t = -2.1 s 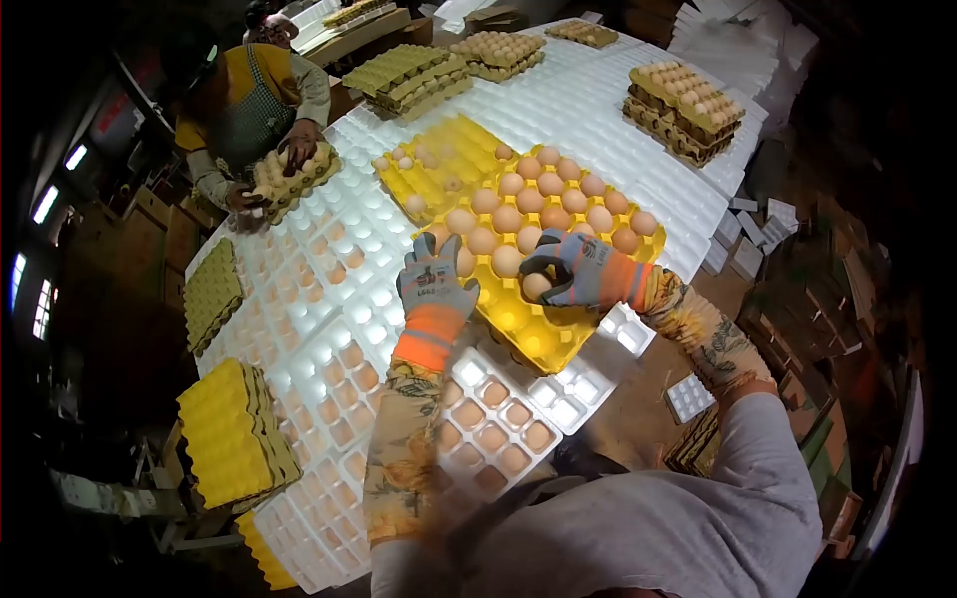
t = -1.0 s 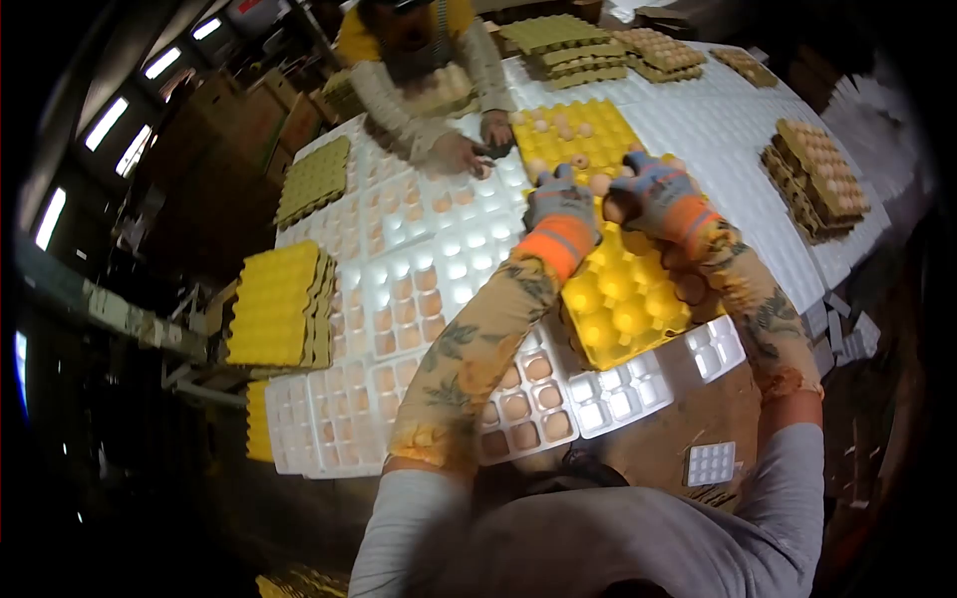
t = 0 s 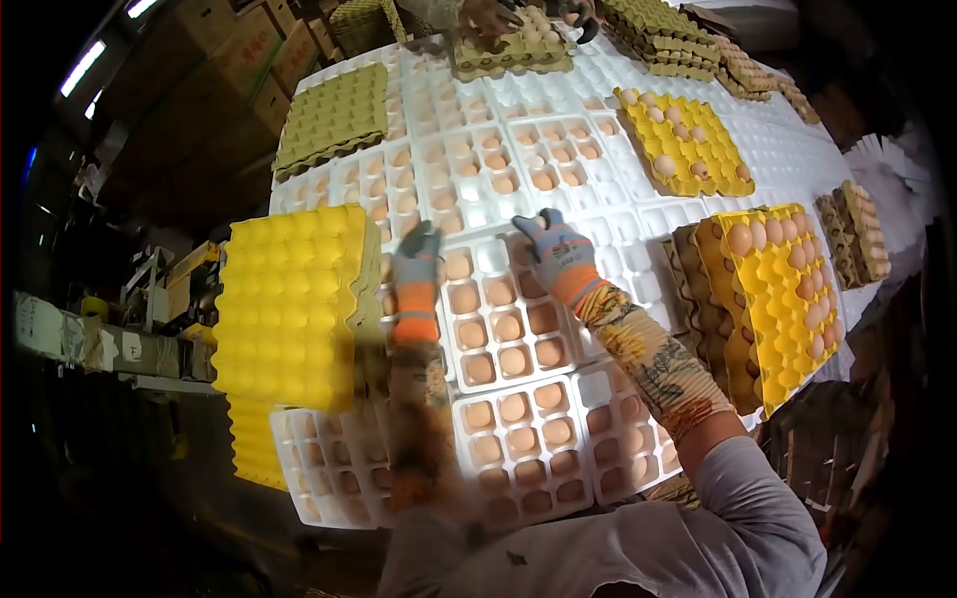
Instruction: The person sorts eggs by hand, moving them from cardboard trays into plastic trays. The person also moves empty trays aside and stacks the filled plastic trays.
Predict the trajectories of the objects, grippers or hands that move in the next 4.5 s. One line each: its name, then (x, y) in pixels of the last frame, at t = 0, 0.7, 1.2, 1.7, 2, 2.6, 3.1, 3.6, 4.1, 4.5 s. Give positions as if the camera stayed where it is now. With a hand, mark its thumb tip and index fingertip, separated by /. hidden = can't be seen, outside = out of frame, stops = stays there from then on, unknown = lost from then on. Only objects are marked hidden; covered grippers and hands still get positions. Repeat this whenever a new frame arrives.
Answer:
brown egg: (739, 239) (739, 239) (739, 239) (758, 230) hidden hidden hidden hidden hidden hidden
brown egg: (773, 230) (773, 230) (773, 230) (773, 230) (773, 230) (781, 220) (483, 214) hidden hidden hidden
brown egg: hidden hidden hidden hidden (829, 242) (793, 223) (585, 186) hidden hidden hidden
left hand: (445, 247)/(434, 228) (484, 258)/(466, 231) (737, 272)/(744, 221) (772, 227)/(759, 214) (780, 223)/(766, 196) (771, 236)/(753, 195) (484, 220)/(467, 197) (500, 180)/(485, 161) (618, 203)/(610, 181) (763, 216)/(765, 194)
right hand: (530, 256)/(515, 227) (510, 193)/(502, 176) (812, 291)/(822, 277) (816, 277)/(810, 261) (836, 255)/(828, 222) (802, 235)/(797, 204) (593, 196)/(593, 178) (597, 148)/(591, 133) (701, 73)/(692, 61) (829, 271)/(833, 266)

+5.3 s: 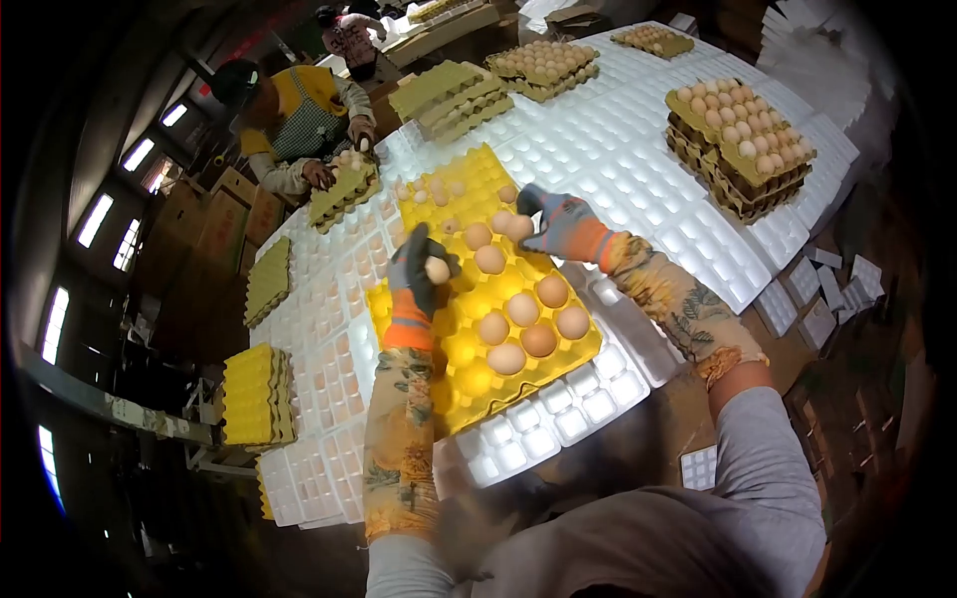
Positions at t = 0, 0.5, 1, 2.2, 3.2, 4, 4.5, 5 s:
brown egg: (493, 327) (493, 327) (493, 327) (493, 327) (493, 327) (443, 300) (505, 300) (367, 349)
brown egg: (507, 357) (507, 357) (507, 357) (507, 357) (509, 361) (440, 341) (462, 289) (403, 301)
brown egg: (538, 339) (538, 339) (538, 339) (538, 339) (538, 339) (537, 340) (606, 371) (366, 445)
brown egg: (522, 309) (522, 309) (522, 309) (522, 309) (522, 309) (520, 309) (565, 367) hidden
brown egg: (571, 321) (571, 321) (571, 321) (571, 321) (590, 286) hidden hidden hidden
brown egg: (477, 236) (477, 236) (422, 324) hidden hidden hidden hidden hidden
brown egg: (490, 259) (440, 229) (393, 331) hidden hidden hidden hidden hidden
brown egg: (435, 269) hidden hidden (353, 398) hidden hidden hidden hidden
brown egg: (517, 227) (501, 212) (626, 380) hidden hidden hidden hidden hidden
left hand: (440, 236)/(448, 240) (457, 234)/(449, 207) (425, 352)/(393, 315) (352, 393)/(344, 377) (520, 378)/(502, 348) (439, 314)/(446, 280) (504, 328)/(482, 298) (367, 360)/(357, 346)
right hand: (529, 234)/(518, 203) (505, 211)/(501, 190) (595, 338)/(594, 351) (386, 377)/(381, 358) (602, 297)/(591, 273) (554, 351)/(536, 317) (616, 379)/(569, 351) (370, 456)/(365, 429)

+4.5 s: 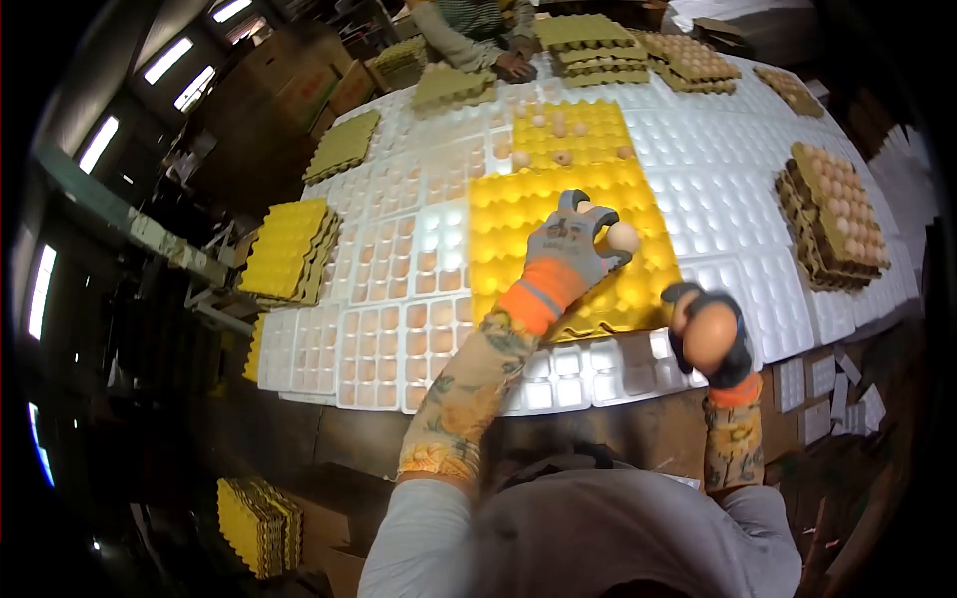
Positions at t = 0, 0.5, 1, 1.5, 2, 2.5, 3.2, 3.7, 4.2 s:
yellow egg tray: (565, 247) (565, 247) (565, 247) (565, 247) (604, 254) (291, 205) (289, 243) stops
brown egg: (621, 239) (431, 240) hidden hidden hidden hidden hidden hidden hidden
brown egg: (586, 211) (507, 202) (455, 199) (422, 197) hidden hidden hidden hidden hidden
brown egg: (709, 335) (403, 330) hidden hidden hidden hidden hidden hidden hidden
brown egg: hidden hidden hidden hidden hidden (514, 330) (514, 330) (514, 330) (465, 343)
left hand: (611, 264)/(601, 228) (428, 250)/(422, 233) (436, 225)/(437, 209) (432, 198)/(428, 184) (482, 290)/(472, 254) (255, 276)/(255, 275) (278, 280)/(276, 285) (504, 354)/(501, 307) (490, 330)/(482, 317)
right hand: (722, 343)/(682, 304) (406, 343)/(412, 313) (436, 248)/(443, 228) (432, 216)/(441, 192) (685, 252)/(694, 258) (466, 244)/(474, 200) (555, 301)/(570, 272) (579, 306)/(570, 279) (606, 278)/(602, 276)

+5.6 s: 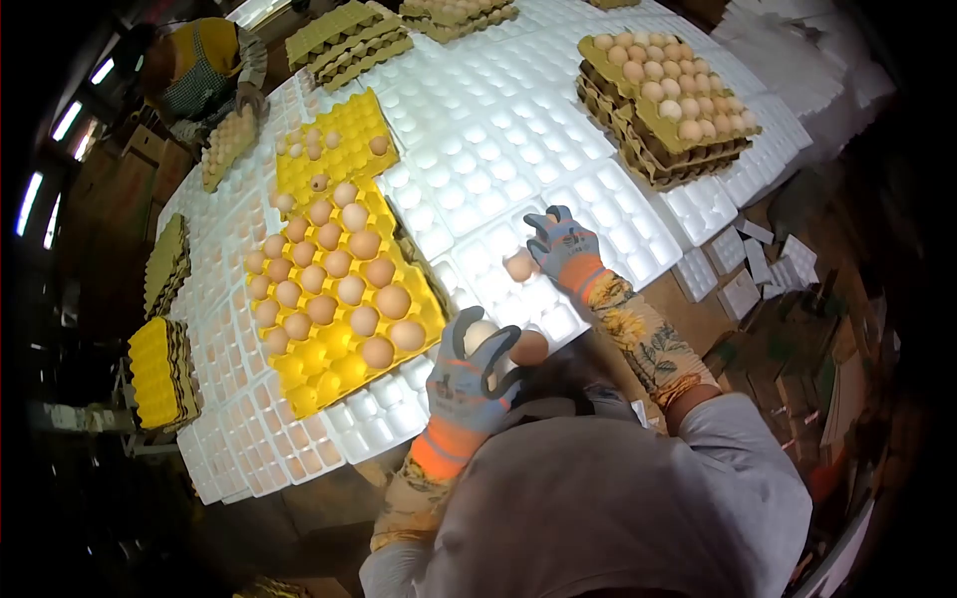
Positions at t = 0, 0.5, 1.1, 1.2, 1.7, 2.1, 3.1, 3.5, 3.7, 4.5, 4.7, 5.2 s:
brown egg: (377, 351) (377, 351) (377, 351) (372, 353) (334, 365) hidden hidden hidden hidden hidden hidden hidden
brown egg: (407, 335) (407, 335) (407, 335) (407, 335) (407, 335) (390, 347) hidden hidden hidden hidden hidden hidden
brown egg: (363, 320) (363, 320) (363, 320) (363, 320) (363, 320) (363, 320) (366, 300) (519, 186) (521, 183) hidden hidden hidden
brown egg: (392, 302) (392, 302) (392, 302) (392, 302) (392, 302) (422, 256) (530, 163) hidden hidden hidden hidden hidden
left hand: (513, 369)/(508, 328) (496, 269)/(487, 257) (477, 303)/(450, 258) (444, 328)/(411, 289) (325, 376)/(302, 356) (385, 364)/(366, 337) (392, 312)/(358, 281) (523, 190)/(506, 174) (505, 192)/(490, 179) (354, 314)/(338, 270) (349, 308)/(330, 280) (343, 271)/(335, 252)
right hand: (531, 245)/(531, 220) (551, 230)/(531, 214) (527, 224)/(513, 207) (501, 231)/(484, 216) (393, 306)/(374, 287) (385, 256)/(373, 247) (521, 178)/(526, 157) (548, 156)/(541, 146) (534, 154)/(523, 139) (375, 210)/(364, 186) (356, 233)/(342, 204) (338, 206)/(335, 191)

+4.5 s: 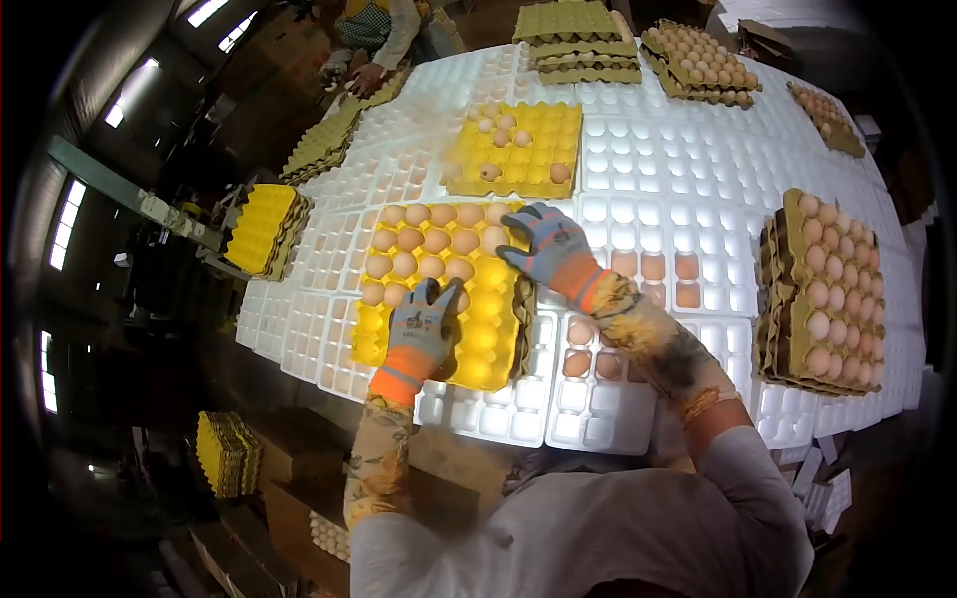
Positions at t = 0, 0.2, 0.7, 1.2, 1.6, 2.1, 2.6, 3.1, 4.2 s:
brown egg: hidden hidden hidden hidden hidden hidden (375, 291) (375, 291) (332, 254)
left hand: (444, 322)/(453, 282) (443, 316)/(442, 285) (459, 280)/(462, 259) (416, 312)/(425, 278) (484, 313)/(472, 267) (633, 226)/(628, 206) (651, 195)/(652, 178) (548, 303)/(552, 263) (336, 263)/(336, 242)
right hand: (513, 251)/(517, 222) (489, 256)/(491, 222) (488, 220)/(493, 203) (470, 218)/(480, 194) (679, 232)/(695, 220) (669, 222)/(669, 210) (684, 209)/(683, 194) (645, 230)/(654, 222) (424, 281)/(430, 255)

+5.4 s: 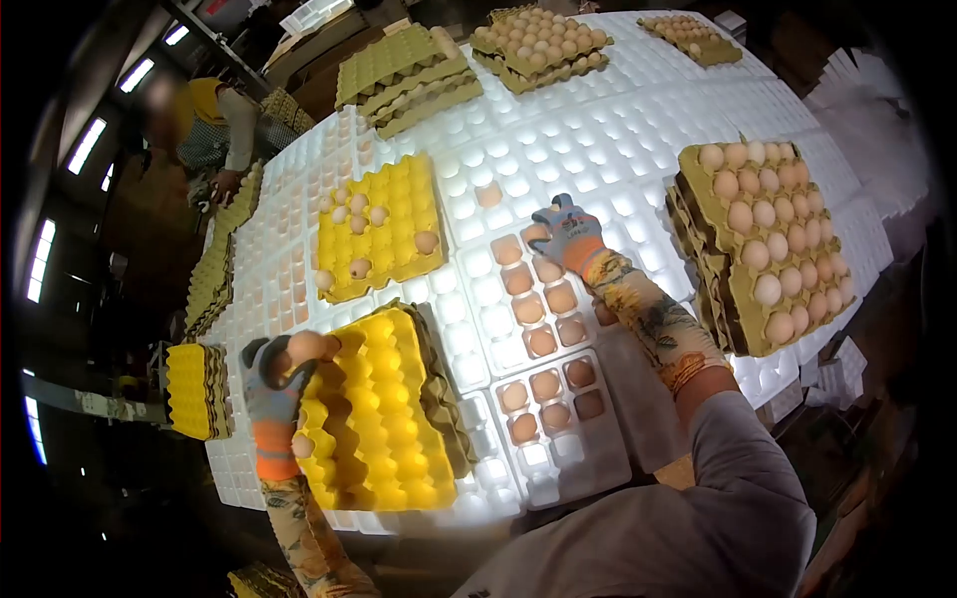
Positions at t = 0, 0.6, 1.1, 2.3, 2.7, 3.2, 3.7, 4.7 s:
brown egg: hidden hidden hidden (292, 419) (295, 420) (327, 334) (542, 203) hidden
left hand: (318, 370)/(294, 340) (477, 239)/(467, 219) (470, 180)/(459, 163) (302, 450)/(282, 437) (297, 440)/(283, 413) (327, 355)/(313, 326) (549, 217)/(531, 193) (584, 169)/(578, 152)
right hand: (534, 235)/(537, 211) (495, 198)/(487, 180) (491, 209)/(479, 186) (294, 358)/(295, 340) (282, 371)/(283, 341) (518, 192)/(526, 175) (579, 141)/(573, 131) (648, 296)/(652, 271)

